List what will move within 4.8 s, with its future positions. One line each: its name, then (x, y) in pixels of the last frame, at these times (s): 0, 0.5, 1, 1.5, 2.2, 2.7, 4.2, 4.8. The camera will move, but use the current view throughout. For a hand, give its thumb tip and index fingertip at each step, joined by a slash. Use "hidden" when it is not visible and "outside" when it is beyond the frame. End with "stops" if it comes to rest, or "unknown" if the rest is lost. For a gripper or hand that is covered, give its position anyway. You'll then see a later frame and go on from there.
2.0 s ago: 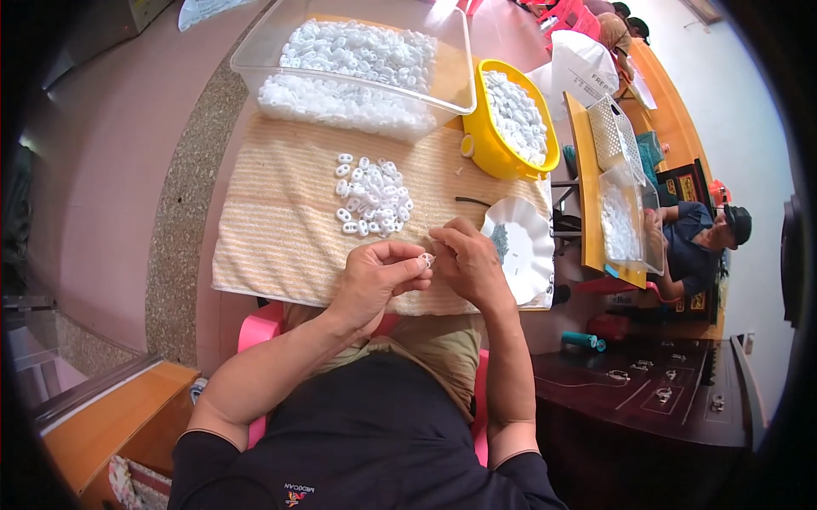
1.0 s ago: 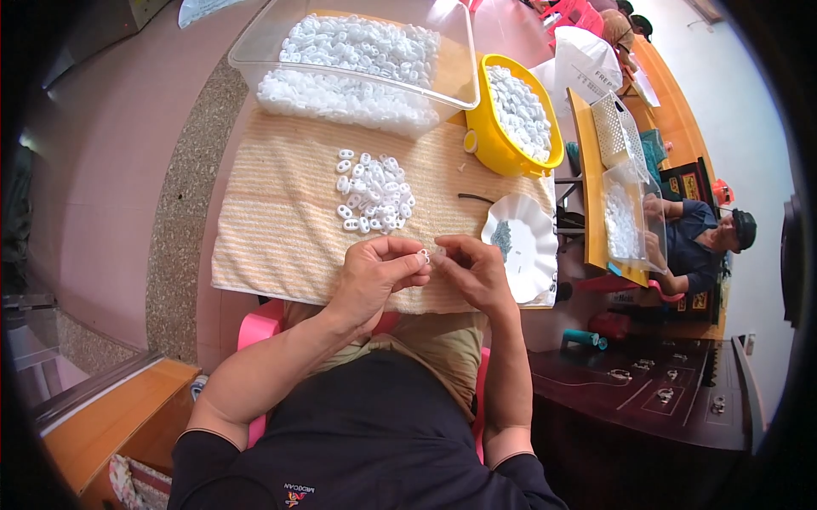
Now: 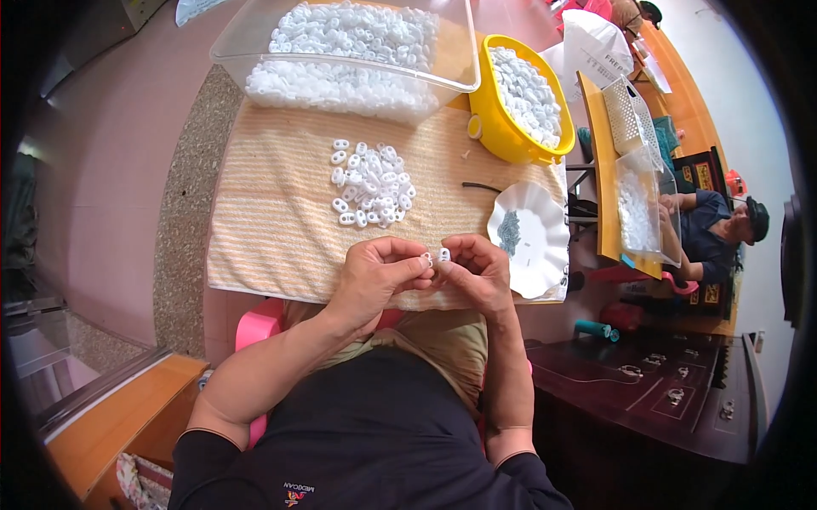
white oval two-hole cord-lock shell: (444, 255) (444, 257) (443, 259) (440, 261) (440, 264) (444, 266) (542, 171) hidden
left hand: (423, 259)/(424, 252) (425, 261)/(426, 255) (425, 262)/(426, 256) (429, 264)/(430, 258) (429, 266)/(430, 259) (431, 266)/(435, 261) stops
right hand: (443, 262)/(441, 240) (447, 266)/(442, 244) (445, 267)/(441, 245) (442, 270)/(439, 249) (444, 272)/(437, 252) (448, 272)/(442, 251) (539, 171)/(541, 167) (488, 190)/(490, 182)

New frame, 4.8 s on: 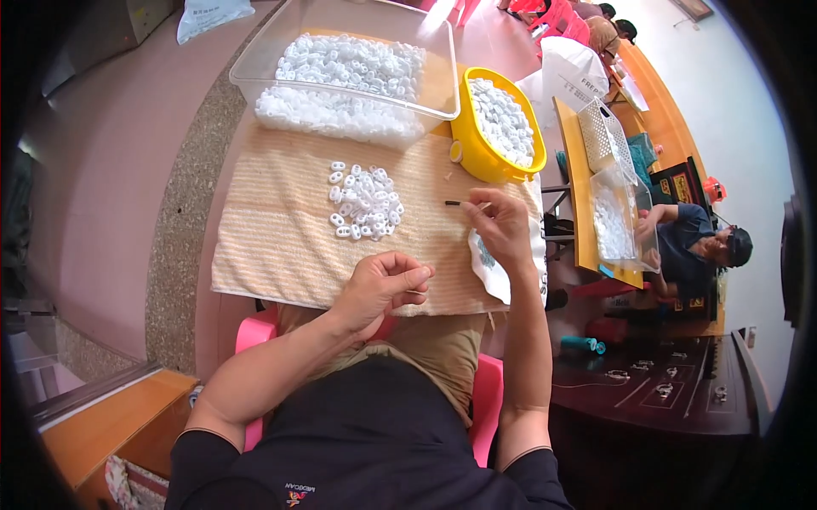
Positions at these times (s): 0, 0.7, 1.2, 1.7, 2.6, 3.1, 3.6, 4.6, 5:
left hand: (423, 271)/(425, 270) (422, 270)/(422, 269) (424, 270)/(421, 271) (418, 265)/(416, 265) (407, 256)/(411, 256) (415, 264)/(415, 262) (415, 265)/(416, 264) (420, 277)/(425, 269) (420, 279)/(425, 271)
right hand: (468, 207)/(470, 200) (402, 217)/(403, 203) (404, 231)/(404, 219) (404, 236)/(403, 225) (445, 269)/(442, 262) (519, 271)/(521, 260) (511, 272)/(511, 264) (436, 277)/(433, 273) (435, 278)/(433, 275)

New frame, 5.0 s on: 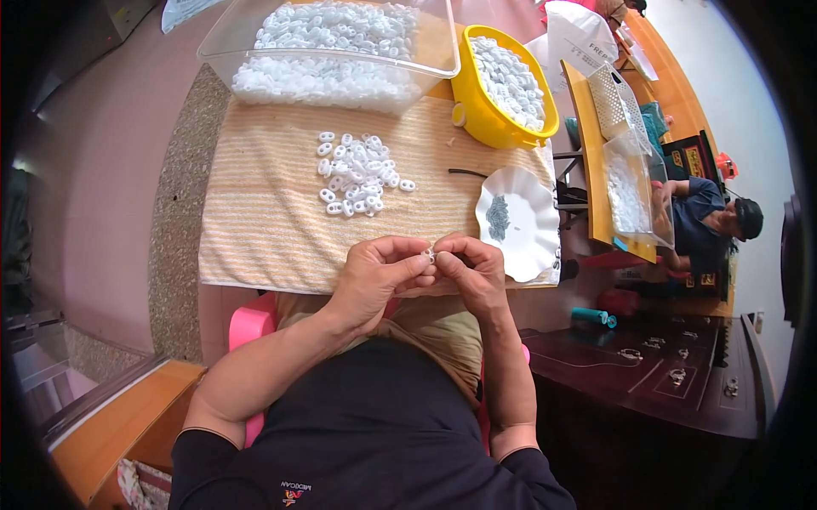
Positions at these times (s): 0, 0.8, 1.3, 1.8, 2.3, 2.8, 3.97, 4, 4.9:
right hand: (439, 256)/(437, 252) (444, 262)/(441, 263) (439, 264)/(439, 265) (439, 261)/(435, 261) (437, 260)/(433, 264) (442, 257)/(433, 257) (441, 205)/(436, 201) (436, 202)/(433, 197) (426, 203)/(427, 197)

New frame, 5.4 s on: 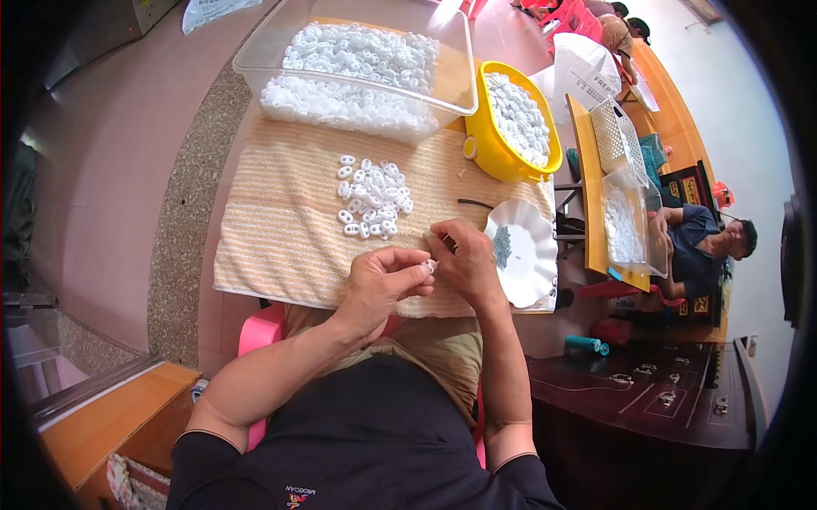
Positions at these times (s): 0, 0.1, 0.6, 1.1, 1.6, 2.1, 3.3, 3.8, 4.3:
right hand: (437, 238)/(440, 232) (437, 243)/(440, 238) (437, 248)/(434, 231) (441, 263)/(439, 245) (444, 264)/(439, 247) (444, 258)/(440, 248) (440, 273)/(435, 251) (439, 275)/(434, 254) (436, 279)/(431, 258)

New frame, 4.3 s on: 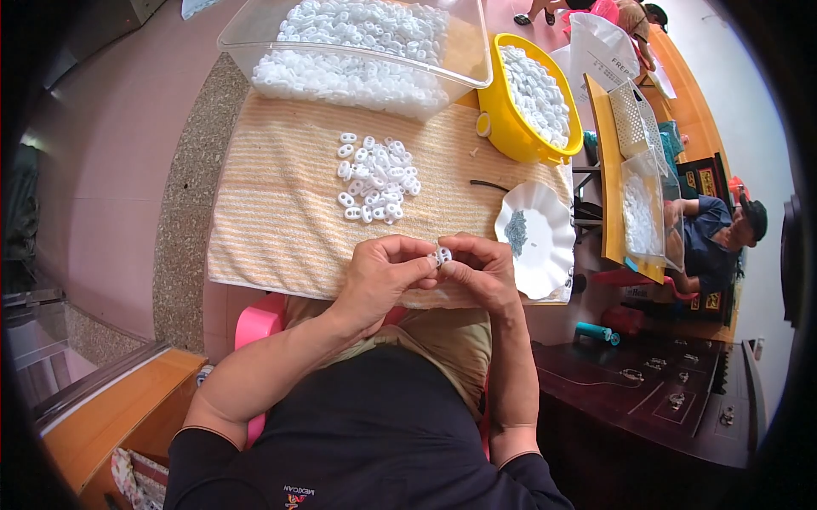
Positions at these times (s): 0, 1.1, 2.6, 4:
white oval two-hole cord-lock shell: (444, 255) (450, 259) (591, 159) hidden
right hand: (445, 268)/(440, 244) (454, 272)/(446, 246) (593, 161)/(596, 153) (418, 199)/(421, 180)

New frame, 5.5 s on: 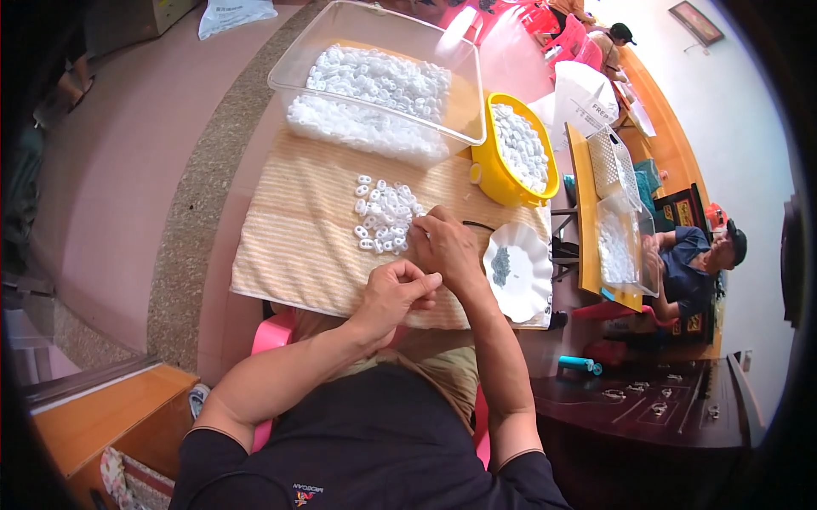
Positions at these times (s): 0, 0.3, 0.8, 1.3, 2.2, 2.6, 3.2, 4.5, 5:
small white plastic cord-lock plunger: hidden hidden (432, 270) (445, 288) (444, 287) (446, 284) (445, 286) (438, 288) (438, 285)
left hand: (437, 277)/(427, 284) (430, 266)/(426, 271) (423, 265)/(426, 270) (438, 288)/(441, 281) (443, 294)/(444, 284) (443, 290)/(445, 279) (441, 289)/(443, 282) (433, 291)/(438, 283) (434, 289)/(437, 282)
right hand: (418, 234)/(420, 226) (432, 240)/(432, 235) (440, 277)/(440, 268) (467, 293)/(467, 283) (523, 278)/(521, 276) (528, 279)/(526, 276) (498, 277)/(496, 276) (446, 288)/(440, 285) (440, 289)/(437, 284)

